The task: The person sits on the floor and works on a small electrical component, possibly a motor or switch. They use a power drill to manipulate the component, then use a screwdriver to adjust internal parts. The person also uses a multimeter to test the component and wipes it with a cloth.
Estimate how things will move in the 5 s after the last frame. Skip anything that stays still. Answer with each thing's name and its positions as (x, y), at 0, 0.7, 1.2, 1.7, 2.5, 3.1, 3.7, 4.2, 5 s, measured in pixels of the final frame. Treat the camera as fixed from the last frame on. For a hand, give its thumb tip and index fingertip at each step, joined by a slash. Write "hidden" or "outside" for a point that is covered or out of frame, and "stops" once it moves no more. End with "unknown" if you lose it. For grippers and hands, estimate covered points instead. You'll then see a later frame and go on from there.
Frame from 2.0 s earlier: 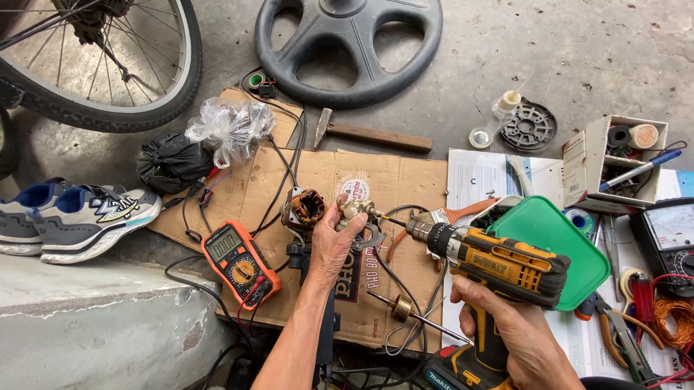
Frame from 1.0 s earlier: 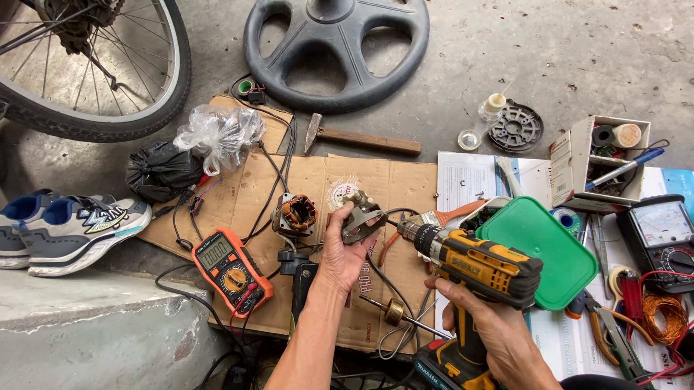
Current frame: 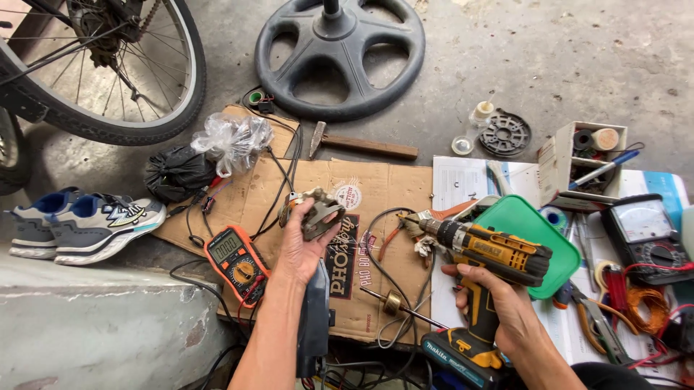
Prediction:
yellow cordless drill: (490, 258) (565, 248) (500, 247) (516, 254) stops
metal motor end housing: (318, 216) (357, 317) (384, 352) (370, 375) outside outside (359, 384) (359, 374) (356, 370)
small cream plastic gearbox cover: (307, 197) (346, 297) (379, 328) (357, 355) (342, 379) (344, 376) (349, 373) (368, 369) (397, 338)
left hand: (312, 202)/(321, 200) (346, 304)/(355, 295) (376, 334)/(371, 321) (359, 368)/(352, 322) (343, 386)/(350, 345) (355, 382)/(351, 343) (324, 353)/(339, 353) (322, 350)/(342, 342) (317, 355)/(328, 335)
right hand: (462, 265)/(445, 268) (573, 263)/(599, 209) (522, 269)/(504, 210) (463, 307)/(453, 273) (372, 373)/(366, 354) (370, 374)/(369, 361) (370, 373)/(367, 365) (390, 358)/(387, 352) (416, 336)/(407, 328)

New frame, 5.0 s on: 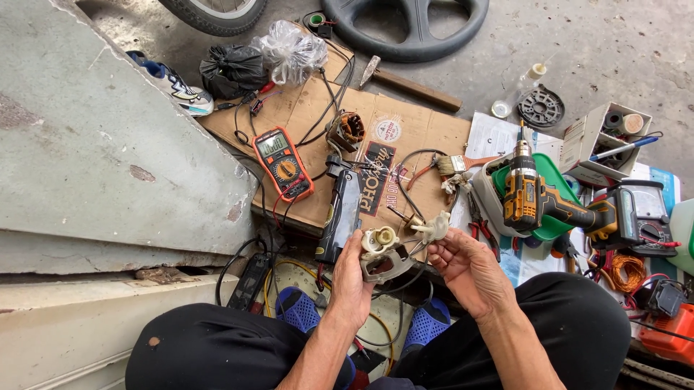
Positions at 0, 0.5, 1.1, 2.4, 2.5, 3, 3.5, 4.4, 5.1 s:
metal motor end housing: (383, 257) (379, 252) (378, 251) (373, 240) (370, 236) (362, 276) (359, 281) (350, 258) (344, 251)
small cream plastic gearbox cover: (433, 227) (434, 195) (421, 124) stops
motor rotor with steel shaft: (413, 226) (413, 226) (413, 226) (413, 226) (413, 226) (413, 226) (413, 226) (417, 219) (425, 265)
left hand: (356, 233)/(359, 230) (351, 232)/(366, 229) (346, 228)/(362, 236) (343, 220)/(367, 219) (340, 217)/(363, 214) (332, 250)/(352, 241) (332, 253)/(352, 249) (317, 244)/(344, 235) (310, 238)/(343, 236)
right hand: (446, 233)/(436, 229) (440, 205)/(436, 207) (428, 129)/(430, 131) (462, 126)/(456, 136) (456, 157)/(449, 163) (424, 255)/(421, 251) (412, 266)/(409, 260) (410, 230)/(424, 216) (410, 279)/(418, 262)

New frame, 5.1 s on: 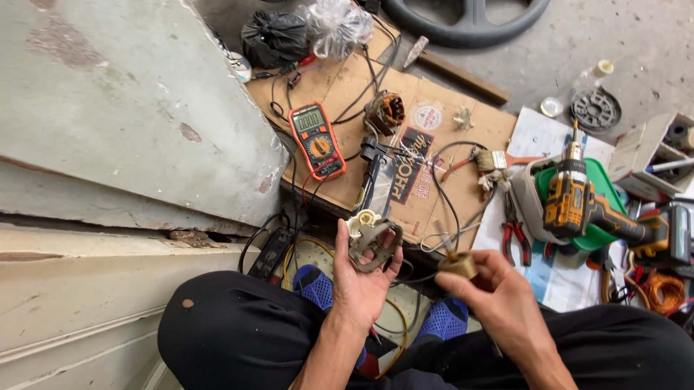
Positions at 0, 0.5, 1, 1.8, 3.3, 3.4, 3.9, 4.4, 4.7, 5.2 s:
metal motor end housing: (373, 242) (374, 246) (374, 246) (378, 247) (403, 261) (402, 260) (401, 262) (394, 259) stops
motor rotor with steel shaft: (458, 266) (412, 287) (411, 285) (410, 284) (418, 283) (419, 281) (415, 284) (407, 280) stops
left hand: (341, 224)/(374, 226) (341, 227)/(372, 229) (342, 227)/(372, 229) (346, 230)/(372, 226) (370, 240)/(399, 228) (370, 241)/(394, 230) (366, 243)/(387, 230) (365, 241)/(380, 229) (365, 244)/(380, 229) (361, 243)/(392, 240)
right hand: (441, 279)/(449, 262) (393, 301)/(410, 291) (396, 302)/(411, 283) (394, 301)/(412, 283) (401, 290)/(399, 269) (401, 289)/(400, 274) (399, 290)/(397, 271) (390, 287)/(390, 267) (391, 290)/(389, 258) (388, 287)/(396, 288)

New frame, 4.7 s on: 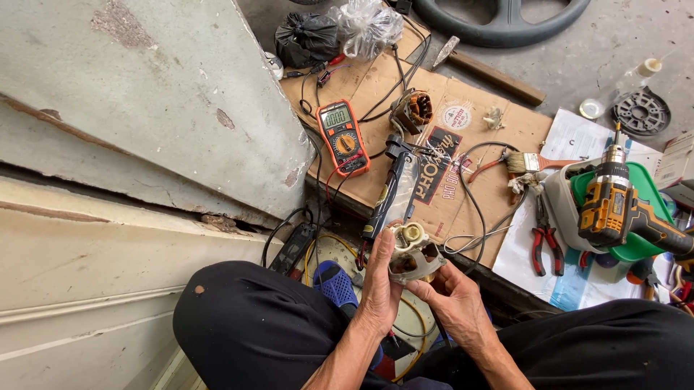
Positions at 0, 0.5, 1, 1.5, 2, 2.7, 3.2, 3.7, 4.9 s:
left hand: (385, 235)/(402, 222) (381, 234)/(414, 234) (381, 233)/(414, 253) (380, 235)/(418, 240) (381, 235)/(416, 235) (381, 236)/(413, 231) (382, 235)/(415, 232) stops
right hand: (409, 283)/(409, 252) (407, 281)/(415, 283) (409, 271)/(409, 287) (418, 269)/(413, 285) (420, 276)/(408, 265) (419, 281)/(409, 266) (420, 281)/(410, 263) (421, 281)/(411, 266) (415, 287)/(431, 272)

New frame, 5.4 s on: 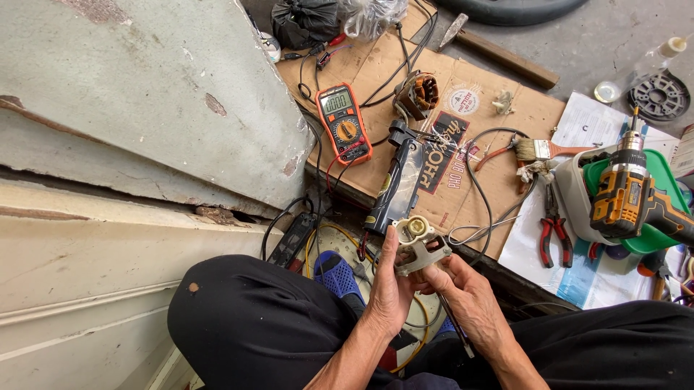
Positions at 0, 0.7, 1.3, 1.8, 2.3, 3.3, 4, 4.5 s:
left hand: (388, 230)/(426, 233) (388, 234)/(416, 226) (380, 237)/(392, 222) (377, 234)/(389, 221) (377, 234)/(401, 223) (376, 236)/(393, 221) (379, 234)/(379, 228) (380, 233)/(391, 220)
right hand: (426, 268)/(418, 270) (426, 274)/(407, 277) (417, 278)/(421, 265) (414, 280)/(421, 262) (423, 269)/(408, 276) (422, 267)/(406, 273) (415, 274)/(418, 262) (410, 279)/(434, 257)

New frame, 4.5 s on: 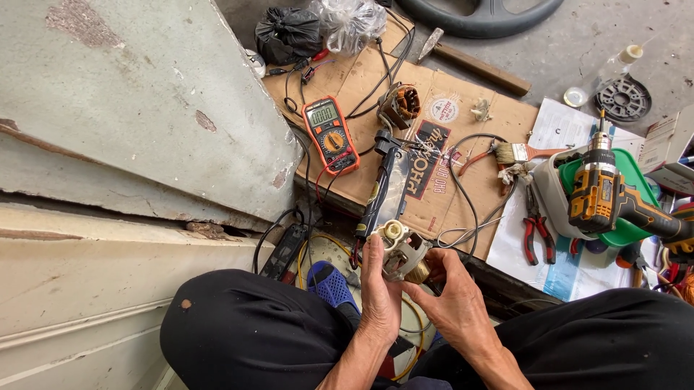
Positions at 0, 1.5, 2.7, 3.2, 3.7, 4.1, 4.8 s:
metal motor end housing: (402, 251) (442, 234) (449, 205) (448, 204) (453, 198) stops
motor rotor with steel shaft: (418, 272) (496, 253) (516, 245) (516, 245) (519, 244) (509, 242) (502, 245)
left hand: (371, 241)/(382, 228) (419, 229)/(438, 226) (440, 192)/(436, 198) (436, 185)/(422, 200) (426, 195)/(413, 197) (432, 267)/(446, 270) (449, 285)/(447, 269)
right hand: (403, 285)/(425, 262) (491, 265)/(495, 240) (516, 242)/(513, 236) (517, 241)/(517, 234) (523, 242)/(511, 235) (524, 245)/(498, 237) (517, 248)/(494, 237)

